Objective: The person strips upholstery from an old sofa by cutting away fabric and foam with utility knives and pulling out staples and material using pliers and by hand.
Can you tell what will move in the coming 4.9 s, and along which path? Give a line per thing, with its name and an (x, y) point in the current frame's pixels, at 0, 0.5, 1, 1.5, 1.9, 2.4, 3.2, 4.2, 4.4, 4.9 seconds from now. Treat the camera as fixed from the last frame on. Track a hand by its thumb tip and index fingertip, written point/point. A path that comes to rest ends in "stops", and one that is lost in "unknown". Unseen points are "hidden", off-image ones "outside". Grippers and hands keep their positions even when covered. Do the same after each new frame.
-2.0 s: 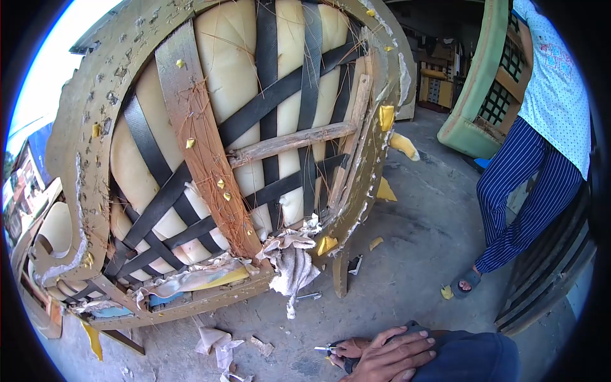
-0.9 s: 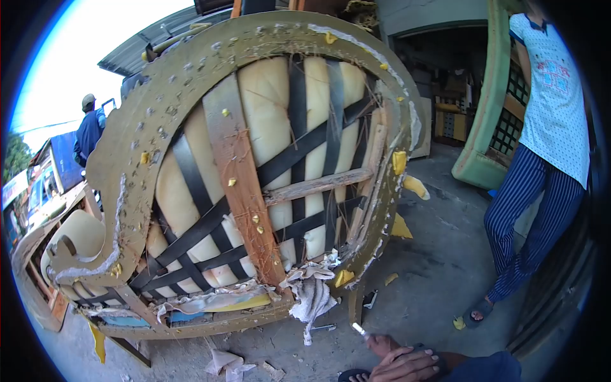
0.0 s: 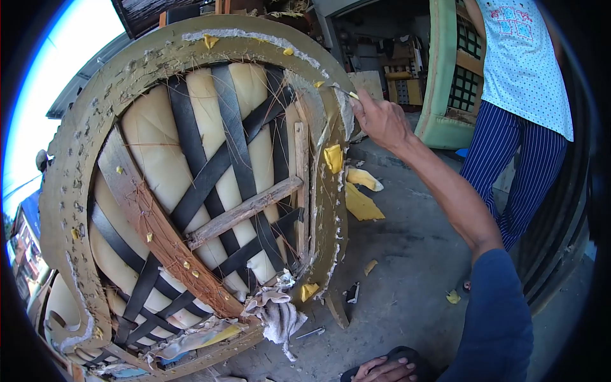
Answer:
utility knife: (353, 95) (372, 104) (369, 101) (358, 155) (368, 124) (352, 90) (351, 177) (346, 356) outside outside
left hand: outside/(409, 379) outside outside outside/(382, 372) outside/(382, 371) outside/(390, 373) outside/(400, 377) (373, 376)/(380, 364) (365, 374)/(362, 362) outside
right hand: (354, 101)/(363, 98) (372, 110)/(377, 113) (366, 118)/(373, 121) (363, 145)/(367, 153) (365, 133)/(369, 145) (330, 104)/(350, 111) (350, 191)/(350, 191) outside/(297, 381) outside outside

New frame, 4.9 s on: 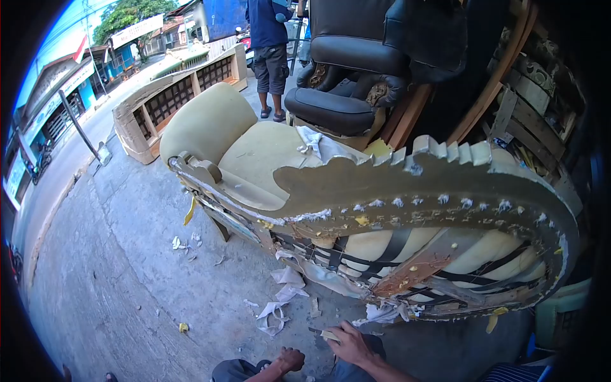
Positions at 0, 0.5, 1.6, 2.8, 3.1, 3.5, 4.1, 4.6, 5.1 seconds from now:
utility knife: (327, 335) (575, 241) (548, 277) (430, 239) (430, 239) (430, 239) (430, 239) (430, 239) hidden
pliers with cream handles: hidden (428, 217) (428, 217) (428, 217) (428, 217) (428, 217) (422, 218) (501, 89) (279, 286)
loose grey upholstery fabric: (323, 145) (323, 145) (337, 186) (339, 184) (337, 184) (337, 185) (344, 182) stops
left hand: (303, 360)/(300, 357) (253, 211)/(260, 213) (301, 195)/(303, 213) (258, 195)/(242, 188) (261, 194)/(247, 188) (259, 200)/(252, 197) (256, 199)/(247, 191) (267, 193)/(250, 192) (261, 256)/(263, 255)

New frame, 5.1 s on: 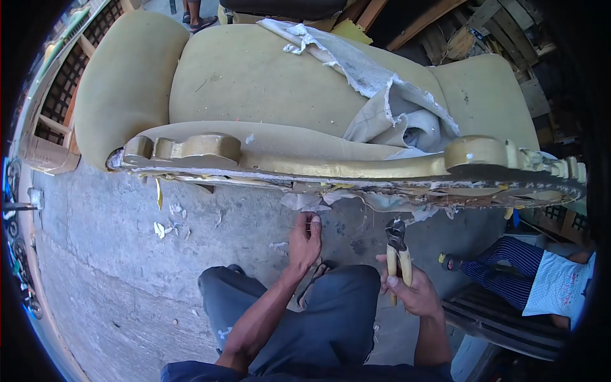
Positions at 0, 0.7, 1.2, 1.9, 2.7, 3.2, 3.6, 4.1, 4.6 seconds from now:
pliers with cream handles: (398, 256) (340, 230) (338, 223) (334, 221) (328, 238) (317, 218) (346, 213) (339, 222) (335, 240)
left hand: (318, 216)/(314, 210) (324, 199)/(321, 205) (324, 198)/(322, 205) (324, 203)/(318, 207) (324, 201)/(323, 202) (321, 198)/(327, 201) (337, 198)/(337, 197) (333, 210)/(334, 209) (327, 216)/(327, 210)
right hand: (390, 275)/(382, 261) (331, 236)/(342, 221) (330, 231)/(349, 213) (330, 234)/(338, 229) (323, 247)/(330, 226) (313, 219)/(317, 203) (338, 219)/(343, 223) (332, 230)/(338, 227) (329, 249)/(336, 228)

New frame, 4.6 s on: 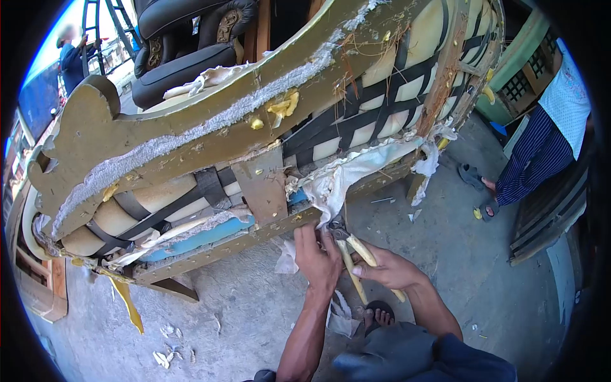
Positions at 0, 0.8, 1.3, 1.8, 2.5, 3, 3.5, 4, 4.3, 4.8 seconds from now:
pliers with cream handles: (354, 254) (377, 215) (366, 231) (378, 239) (351, 226) (317, 236) (351, 205) (354, 236) (357, 244) (354, 216)
torn white fabric strip: (348, 175) (360, 169) (350, 177) (357, 173) (355, 173) (359, 170) (360, 170) (355, 175) (352, 178) (352, 173)
left hand: (321, 226)/(316, 218) (341, 176)/(349, 201) (340, 195)/(343, 214) (336, 194)/(349, 208) (315, 201)/(316, 201) (334, 225)/(331, 220) (328, 205)/(322, 197) (324, 212)/(321, 208) (324, 205)/(329, 205) (323, 189)/(332, 201)
right hand: (353, 267)/(345, 239) (373, 225)/(375, 185) (365, 233)/(372, 226) (370, 254)/(370, 227) (350, 241)/(347, 207) (316, 227)/(298, 222) (343, 214)/(355, 215) (341, 243)/(350, 256) (351, 248)/(345, 235) (348, 226)/(355, 190)

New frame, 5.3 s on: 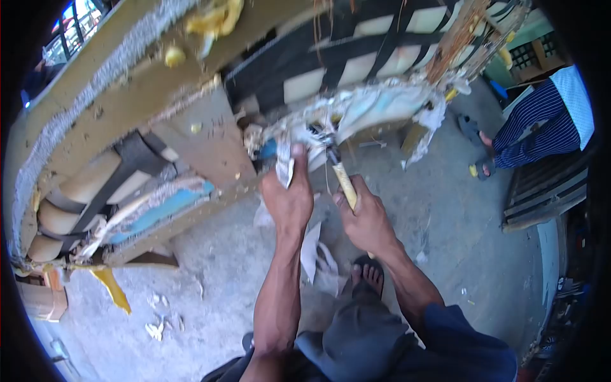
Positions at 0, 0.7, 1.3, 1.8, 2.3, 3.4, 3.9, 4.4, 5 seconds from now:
pliers with cream handles: (343, 180) (327, 182) (331, 209) (317, 184) (389, 254) (397, 235) (427, 190) (434, 143) (418, 131)
torn white fabric strip: (339, 119) (326, 117) (310, 137) (315, 120) (309, 129) (386, 102) (382, 100) (379, 97) (373, 109)
left hand: (298, 145)/(300, 172) (298, 169)/(301, 180) (279, 196)/(289, 214) (291, 201)/(292, 197) (272, 185)/(286, 203) (431, 91)/(420, 103) (425, 95)/(414, 108) (421, 96)/(410, 98) (421, 105)/(411, 96)
right hand: (334, 211)/(340, 199) (317, 187)/(324, 154) (327, 217)/(329, 208) (319, 176)/(294, 167) (378, 253)/(376, 249) (389, 228)/(389, 231) (420, 187)/(417, 187) (432, 146)/(427, 122) (414, 132)/(411, 133)

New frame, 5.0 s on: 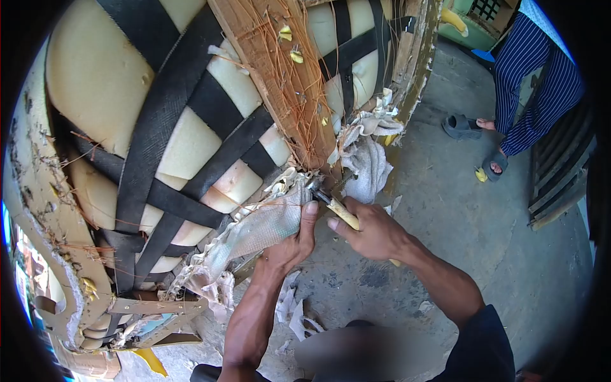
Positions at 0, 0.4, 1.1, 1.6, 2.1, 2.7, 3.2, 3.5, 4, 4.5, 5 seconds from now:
pliers with cream handles: (344, 213) (345, 281) (339, 234) (330, 229) (344, 241) (364, 191) (353, 244) (336, 253) (332, 254) (343, 258) (363, 196)
torn white fabric strip: (260, 227) (251, 240) (243, 243) (251, 242) (251, 249) (259, 246) (254, 245) (257, 239) (251, 243) (255, 238) (263, 236)
left hand: (312, 200)/(308, 183) (310, 216)/(308, 230) (297, 203)/(306, 224) (303, 214)/(296, 206) (309, 218)/(306, 216) (310, 215)/(307, 208) (310, 221)/(305, 215) (307, 219)/(306, 213) (301, 220)/(305, 213) (304, 220)/(305, 220) (310, 222)/(305, 206)
right hand: (331, 222)/(339, 215) (337, 290)/(344, 284) (320, 238)/(325, 215) (317, 237)/(324, 229) (333, 261)/(339, 248) (385, 192)/(381, 181) (343, 258)/(340, 221) (316, 269)/(325, 219) (328, 277)/(322, 235) (316, 250)/(330, 246) (368, 203)/(372, 194)

